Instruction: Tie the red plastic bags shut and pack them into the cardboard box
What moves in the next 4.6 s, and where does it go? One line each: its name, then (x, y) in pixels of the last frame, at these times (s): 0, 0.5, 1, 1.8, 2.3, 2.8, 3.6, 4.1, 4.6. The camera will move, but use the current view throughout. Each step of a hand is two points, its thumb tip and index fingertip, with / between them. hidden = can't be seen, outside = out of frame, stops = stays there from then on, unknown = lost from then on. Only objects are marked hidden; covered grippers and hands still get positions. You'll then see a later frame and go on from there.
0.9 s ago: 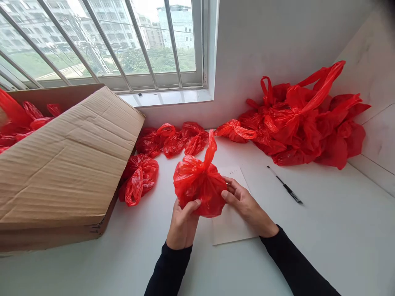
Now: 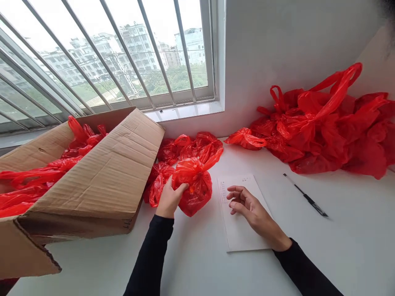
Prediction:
knotted red plastic bag: (193, 186) (182, 172) (183, 177) stops
knotted red plastic bag with loop handle: (246, 139) (246, 139) (246, 139) (249, 153) (242, 199) (223, 205) (224, 188) (220, 187) (220, 193)
left hand: (189, 183)/(185, 174) (193, 182)/(189, 169) (216, 156)/(214, 144) (238, 138)/(240, 140) (232, 194)/(233, 188) (210, 200)/(217, 199) (221, 198)/(215, 177) (207, 188)/(216, 185) unknown
right hand: (232, 202)/(228, 191) (233, 198)/(228, 192) (248, 181)/(242, 182) (277, 170)/(260, 164) (243, 187)/(238, 179) (237, 191)/(230, 188) (237, 193)/(234, 195) (235, 201)/(233, 192) (250, 189)/(233, 186)

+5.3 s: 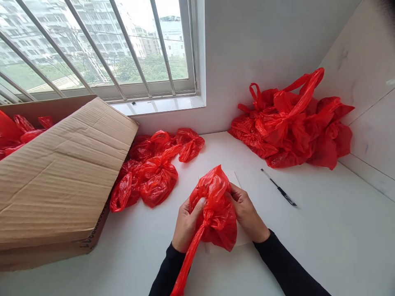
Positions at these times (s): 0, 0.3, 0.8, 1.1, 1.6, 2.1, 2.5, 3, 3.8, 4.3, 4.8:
knotted red plastic bag with loop handle: (215, 208) (208, 211) (206, 205) (208, 211) (212, 216) (213, 199) (202, 191) (201, 192) (187, 167) (193, 169) (216, 193)
left hand: (207, 199)/(210, 191) (201, 197)/(201, 187) (198, 195)/(198, 186) (208, 202)/(204, 198) (202, 197)/(203, 192) (211, 205)/(207, 189) (207, 202)/(200, 186) (211, 203)/(207, 187) (189, 174)/(174, 157) (191, 170)/(190, 169) (206, 194)/(198, 180)
right hand: (222, 191)/(214, 192) (217, 196)/(209, 193) (215, 200)/(212, 192) (220, 194)/(215, 190) (225, 187)/(218, 182) (225, 187)/(219, 187) (215, 197)/(211, 191) (215, 198)/(210, 197) (218, 188)/(211, 189) (220, 186)/(214, 187) (228, 183)/(222, 177)

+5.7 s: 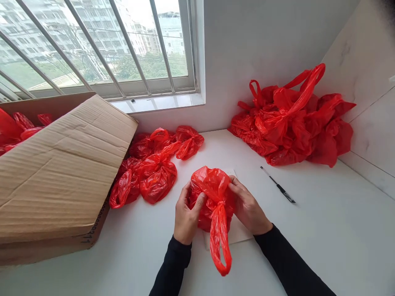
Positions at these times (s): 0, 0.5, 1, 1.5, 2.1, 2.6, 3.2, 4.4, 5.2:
knotted red plastic bag with loop handle: (212, 198) (213, 204) (212, 208) (214, 206) (206, 199) (214, 193) (204, 198) stops
left hand: (203, 192)/(197, 180) (204, 194)/(205, 186) (207, 195)/(205, 191) (205, 196)/(206, 189) (200, 192)/(197, 186) (212, 204)/(205, 185) (193, 191)/(191, 184) (197, 194)/(196, 186) (200, 195)/(198, 187)
right hand: (230, 182)/(223, 183) (217, 191)/(213, 188) (217, 190)/(213, 190) (220, 187)/(216, 188) (216, 191)/(208, 189) (225, 183)/(221, 180) (216, 192)/(209, 184) (211, 201)/(211, 201) (214, 198)/(209, 192)

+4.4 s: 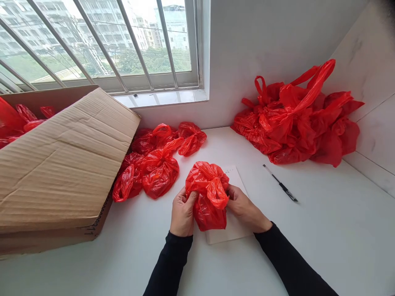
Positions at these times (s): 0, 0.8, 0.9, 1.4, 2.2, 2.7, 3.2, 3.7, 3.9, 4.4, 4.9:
knotted red plastic bag with loop handle: (207, 194) (209, 193) (208, 196) (208, 200) (203, 195) (206, 192) (210, 185) (209, 184) (211, 185) (209, 186) (216, 179)
left hand: (200, 190)/(198, 182) (203, 191)/(200, 183) (205, 192)/(200, 184) (201, 191)/(201, 192) (195, 187)/(194, 184) (202, 191)/(197, 182) (205, 196)/(202, 179) (205, 193)/(198, 178) (204, 190)/(199, 177) (208, 194)/(200, 179) (207, 190)/(206, 181)
right hand: (214, 196)/(214, 197) (218, 194)/(212, 188) (217, 195)/(210, 184) (219, 199)/(210, 191) (213, 200)/(205, 192) (221, 186)/(208, 185) (223, 185)/(216, 177) (222, 189)/(216, 172) (220, 188)/(216, 174) (221, 187)/(216, 175) (227, 181)/(223, 170)

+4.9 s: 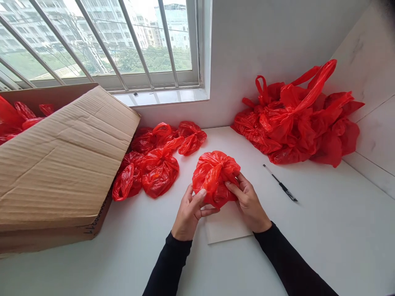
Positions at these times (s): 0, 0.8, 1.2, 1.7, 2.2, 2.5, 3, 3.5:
knotted red plastic bag with loop handle: (216, 178) (208, 185) (210, 184) (197, 181) (189, 164) (188, 159) (191, 151) (196, 153)
left hand: (207, 190)/(206, 180) (202, 188)/(201, 184) (211, 196)/(203, 182) (197, 186)/(191, 177) (196, 177)/(187, 160) (192, 170)/(187, 159) (194, 162)/(193, 154) (246, 144)/(246, 136)
right hand: (227, 180)/(223, 170) (221, 187)/(216, 172) (223, 185)/(217, 171) (218, 185)/(209, 176) (218, 184)/(212, 179) (219, 183)/(213, 182) (220, 181)/(212, 180) (232, 177)/(227, 179)

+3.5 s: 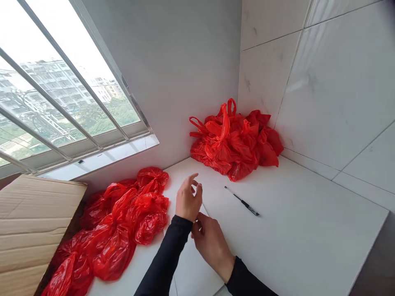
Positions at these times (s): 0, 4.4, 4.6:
left hand: (199, 185)/(198, 176) (139, 217)/(127, 205) (145, 209)/(134, 202)

